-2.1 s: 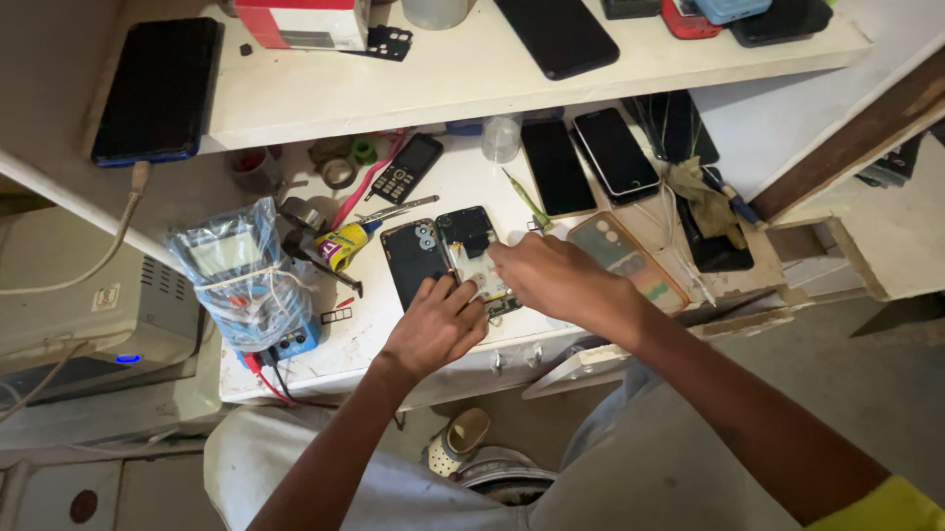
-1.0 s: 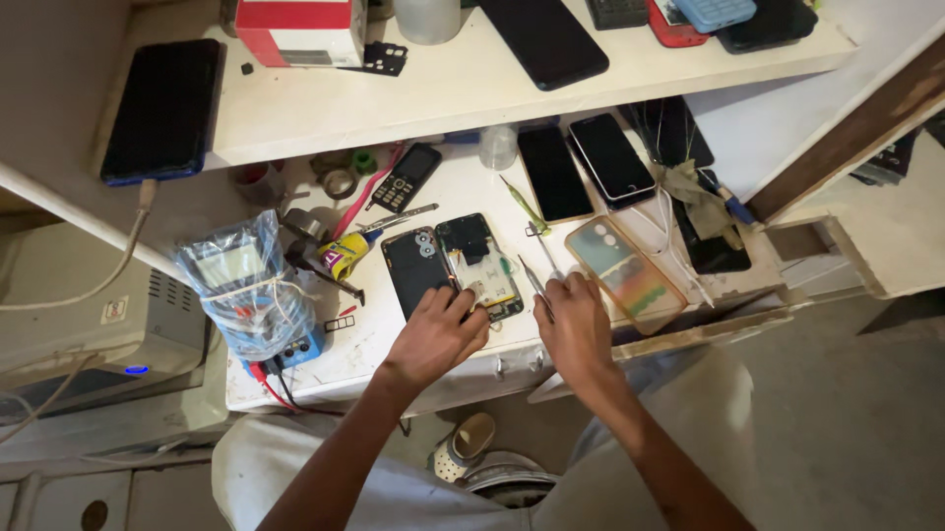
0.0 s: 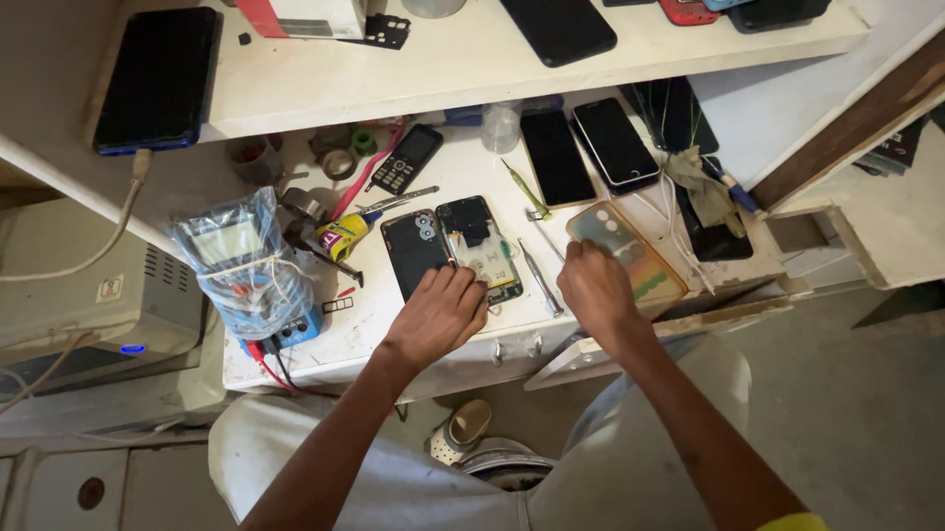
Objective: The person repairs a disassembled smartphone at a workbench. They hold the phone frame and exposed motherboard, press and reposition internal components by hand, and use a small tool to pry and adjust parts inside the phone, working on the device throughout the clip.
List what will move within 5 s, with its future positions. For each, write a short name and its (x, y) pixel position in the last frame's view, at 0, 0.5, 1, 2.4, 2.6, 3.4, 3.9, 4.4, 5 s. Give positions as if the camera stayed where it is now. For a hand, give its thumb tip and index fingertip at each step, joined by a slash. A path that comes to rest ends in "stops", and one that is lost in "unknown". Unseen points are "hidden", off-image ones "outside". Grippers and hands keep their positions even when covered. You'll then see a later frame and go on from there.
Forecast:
metal tweezers: (554, 248) (540, 261) (555, 294) (550, 302) (551, 306) (549, 305) (541, 309) (548, 304) (552, 297)
left hand: (483, 307)/(476, 289) (484, 309)/(481, 289) (486, 306)/(481, 289) (483, 308)/(476, 292) (484, 308)/(478, 289) (482, 309)/(475, 293) (483, 308)/(474, 293) (485, 312)/(476, 285) (445, 287)/(462, 276)
right hand: (568, 273)/(576, 261) (559, 286)/(570, 277) (587, 324)/(581, 302) (588, 323)/(574, 305) (585, 326)/(570, 307) (586, 328)/(569, 309) (582, 346)/(563, 319) (584, 328)/(568, 310) (602, 316)/(574, 300)

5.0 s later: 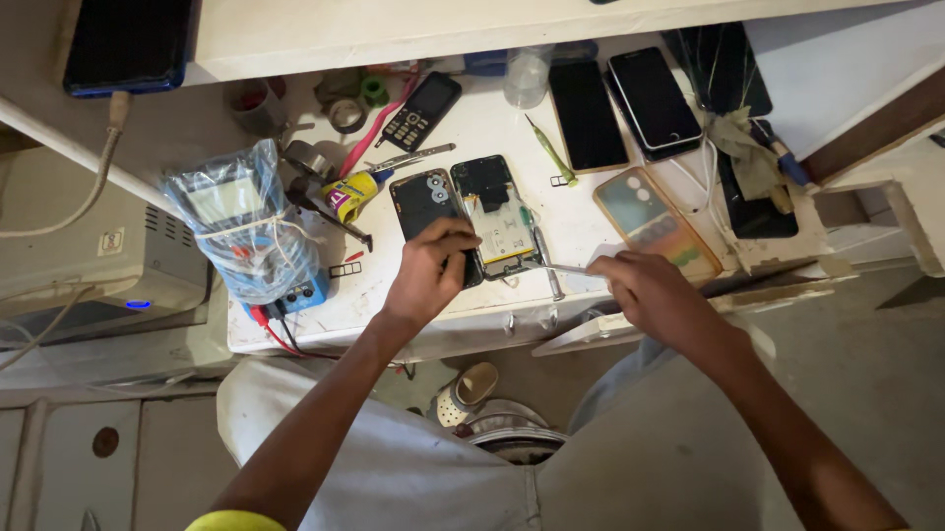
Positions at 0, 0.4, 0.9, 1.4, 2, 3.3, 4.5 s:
slim metal pry tool: (546, 261) (546, 261) (546, 261) (546, 261) (584, 227) hidden hidden
metal tweezers: (571, 268) (571, 269) (598, 239) (588, 214) stops
left hand: (458, 253)/(477, 242) (460, 252)/(477, 246) (464, 258)/(476, 249) (462, 261)/(477, 252) (482, 269)/(488, 252) stops
right hand: (622, 290)/(594, 272) (623, 285)/(596, 269) (643, 261)/(631, 244) (572, 271)/(590, 255) (606, 248)/(610, 242) (509, 249)/(521, 243) (502, 256)/(509, 253)

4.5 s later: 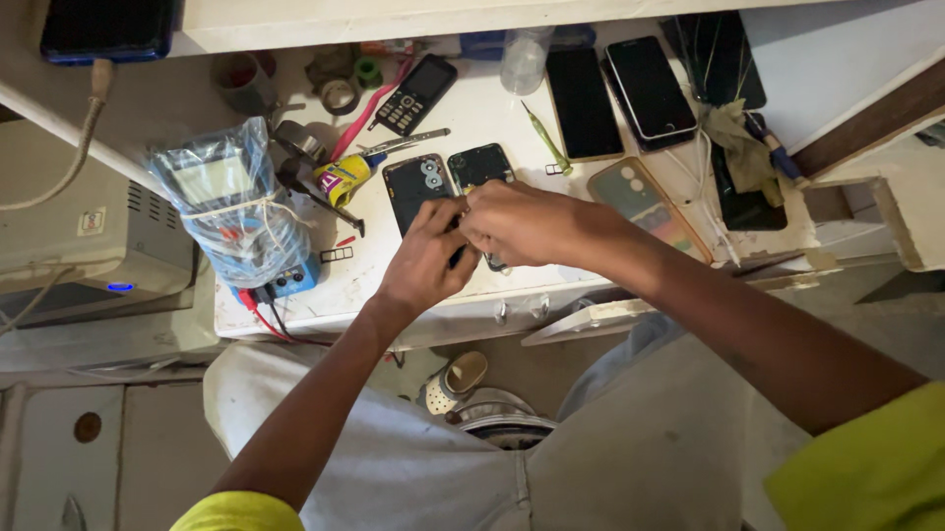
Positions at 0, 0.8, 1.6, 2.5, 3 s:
right hand: (495, 244)/(502, 241) (492, 224)/(494, 222) (492, 232)/(483, 223) (491, 228)/(495, 225) (505, 216)/(514, 212)

